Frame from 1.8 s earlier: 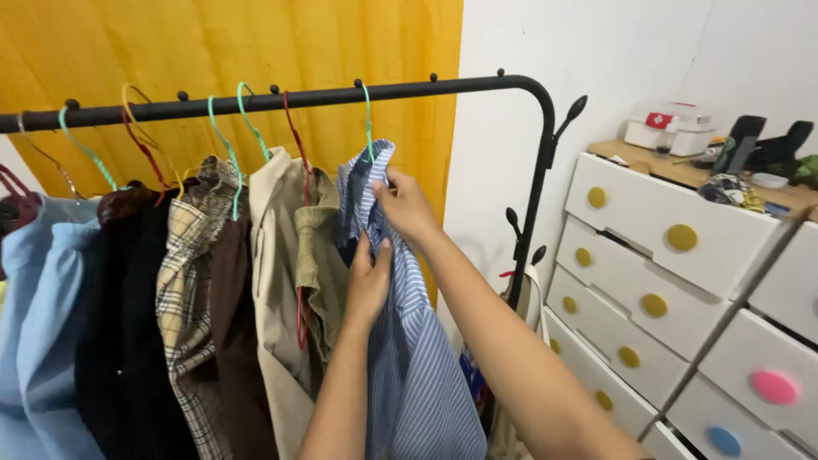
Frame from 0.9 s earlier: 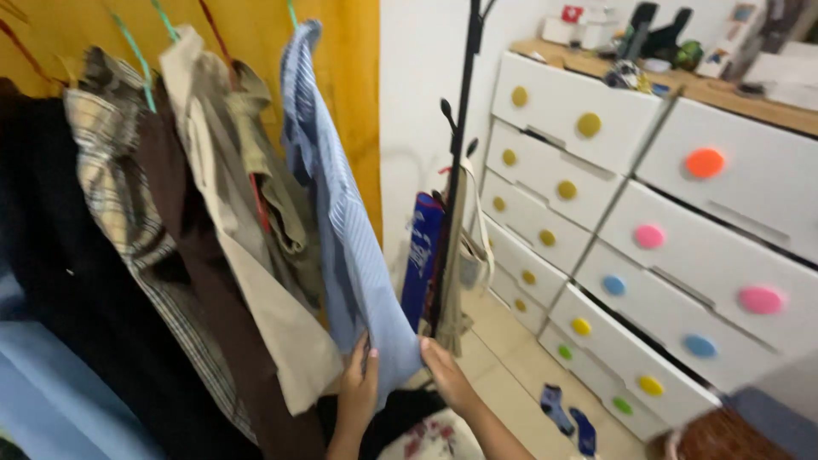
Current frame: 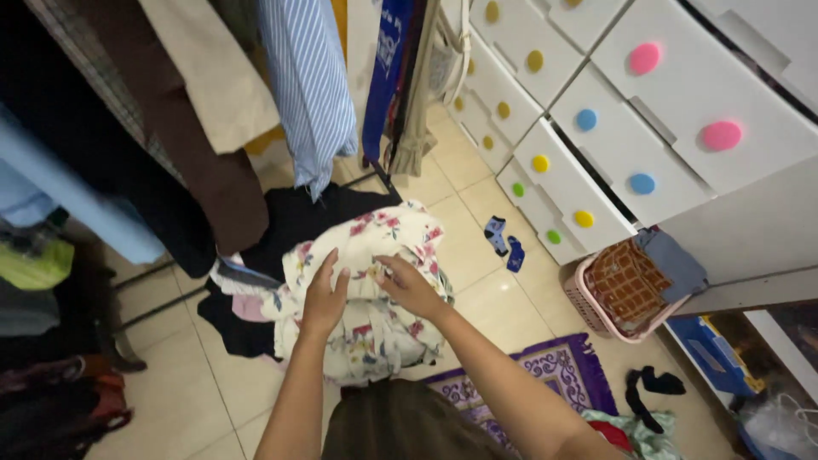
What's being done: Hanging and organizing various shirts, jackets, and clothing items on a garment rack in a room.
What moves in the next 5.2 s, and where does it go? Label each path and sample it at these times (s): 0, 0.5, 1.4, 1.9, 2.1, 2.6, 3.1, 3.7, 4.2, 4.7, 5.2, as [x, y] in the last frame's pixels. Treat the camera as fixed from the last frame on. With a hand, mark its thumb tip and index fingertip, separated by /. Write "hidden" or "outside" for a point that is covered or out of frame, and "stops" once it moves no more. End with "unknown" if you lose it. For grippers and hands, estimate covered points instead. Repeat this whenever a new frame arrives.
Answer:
cream floral blouse on hanger: [364, 294] [364, 294] [360, 301] [364, 328] [354, 342] [311, 423] outside outside outside outside outside
left hand: [346, 271]/[335, 249] [338, 296]/[328, 276] [326, 324]/[312, 300] [310, 283]/[308, 281] [279, 288]/[281, 278] [7, 365]/[16, 343] unknown
right hand: [378, 281]/[376, 259] [380, 297]/[379, 276] [390, 315]/[387, 308] [398, 235]/[405, 229] [404, 254]/[406, 212] [341, 270]/[344, 254] outside unknown

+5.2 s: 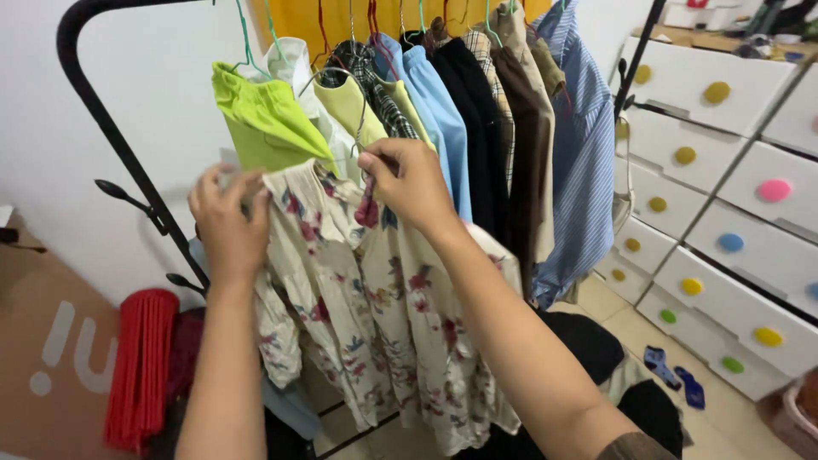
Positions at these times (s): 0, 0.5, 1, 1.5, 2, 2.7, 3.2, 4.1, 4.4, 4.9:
cream floral blouse on hanger: [377, 307] [311, 302] [282, 282] [282, 265] [272, 239] [274, 239] [279, 256] [239, 195] [243, 212] [243, 212]
left hand: [263, 195]/[256, 173] [246, 155]/[257, 135] [225, 143]/[237, 127] [218, 117]/[215, 95] [211, 95]/[208, 75] [225, 108]/[221, 92] [227, 140]/[226, 120] [353, 274]/[333, 244] [398, 290]/[392, 253] [509, 325]/[499, 291]
right hand: [363, 160]/[366, 163] [260, 130]/[251, 142] [229, 105]/[226, 109] [214, 75]/[207, 82] [209, 52]/[202, 59] [216, 72]/[213, 81] [226, 97]/[230, 91] [354, 234]/[345, 217] [423, 265]/[413, 244] [585, 326]/[558, 302]

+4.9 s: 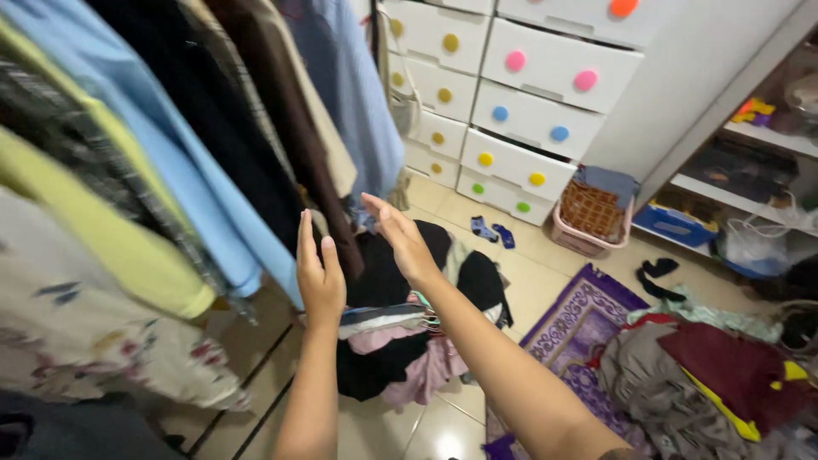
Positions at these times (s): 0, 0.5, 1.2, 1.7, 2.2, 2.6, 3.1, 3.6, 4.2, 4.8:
black collared top on hanger: [390, 262] [390, 262] [390, 262] [390, 262] [420, 242] [422, 206] [412, 183] [408, 164] [385, 158] [370, 143]
left hand: [326, 238]/[307, 212] [401, 262]/[394, 247] [439, 303]/[440, 297] [436, 300]/[435, 298] [438, 278]/[438, 277] [425, 223]/[423, 226] [424, 166]/[417, 176] [399, 155]/[387, 138] [331, 121]/[332, 112] [304, 91]/[303, 77]
right hand: [386, 209]/[365, 198] [468, 237]/[456, 230] [458, 304]/[452, 292] [458, 306]/[453, 290] [458, 278]/[450, 271] [455, 229]/[460, 200] [445, 164]/[444, 162] [438, 122]/[437, 119] [407, 63]/[406, 63] [384, 28]/[384, 29]

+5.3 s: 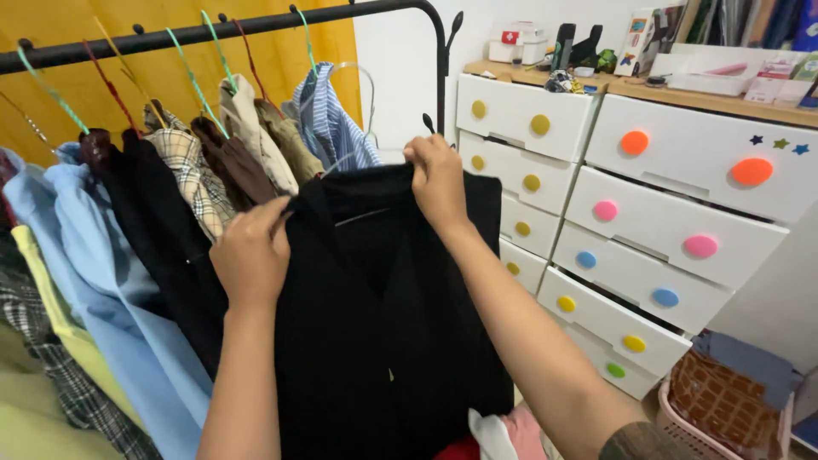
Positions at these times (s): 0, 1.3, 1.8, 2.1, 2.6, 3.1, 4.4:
black collared top on hanger: [383, 313] [354, 341] [328, 360] [278, 393] [183, 438] outside outside
left hand: [279, 215]/[284, 201] [236, 238]/[235, 220] [169, 277]/[160, 255] [60, 322]/[53, 298] outside outside outside
right hand: [414, 154]/[409, 155] [377, 173]/[380, 175] [336, 192]/[339, 195] [252, 230]/[258, 236] [117, 259]/[136, 266] [44, 333]/[49, 352] outside

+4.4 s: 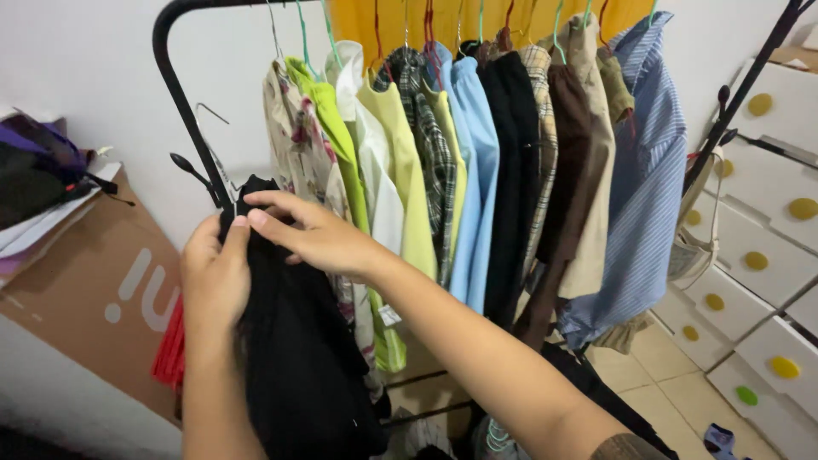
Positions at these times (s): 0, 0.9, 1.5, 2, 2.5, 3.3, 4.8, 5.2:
black collared top on hanger: [300, 351] [320, 228] [332, 216] [328, 233] stops
black zip-back blouse on hanger: [601, 396] [601, 396] [601, 396] [601, 396] [601, 396] [601, 396] [601, 396] [622, 415]
left hand: [239, 218]/[248, 216] [301, 57]/[309, 63] [316, 77]/[322, 70] [344, 262]/[347, 254] [431, 428]/[434, 412] [537, 435]/[542, 427] [515, 443]/[510, 445] [552, 422]/[537, 426]
right hand: [256, 219]/[245, 203] [291, 71]/[299, 49] [309, 86]/[320, 62] [440, 276]/[438, 251] outside/[554, 441] outside/[606, 447] [557, 457]/[555, 433] [552, 454]/[559, 424]

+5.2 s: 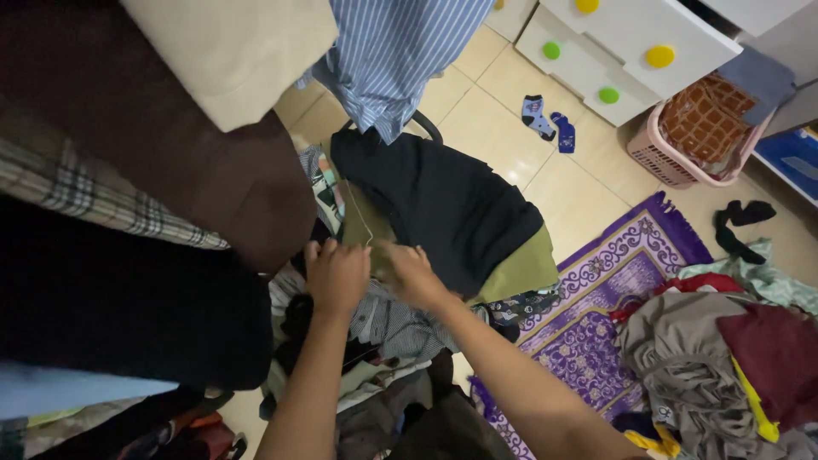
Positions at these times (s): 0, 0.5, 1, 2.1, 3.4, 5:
black zip-back blouse on hanger: [435, 204] [480, 220] outside hidden hidden hidden
left hand: [366, 249]/[352, 265] [407, 219]/[385, 220] [349, 223]/outside unknown
right hand: [384, 278]/[377, 241] [434, 212]/[422, 199] [682, 212]/[646, 184] unknown

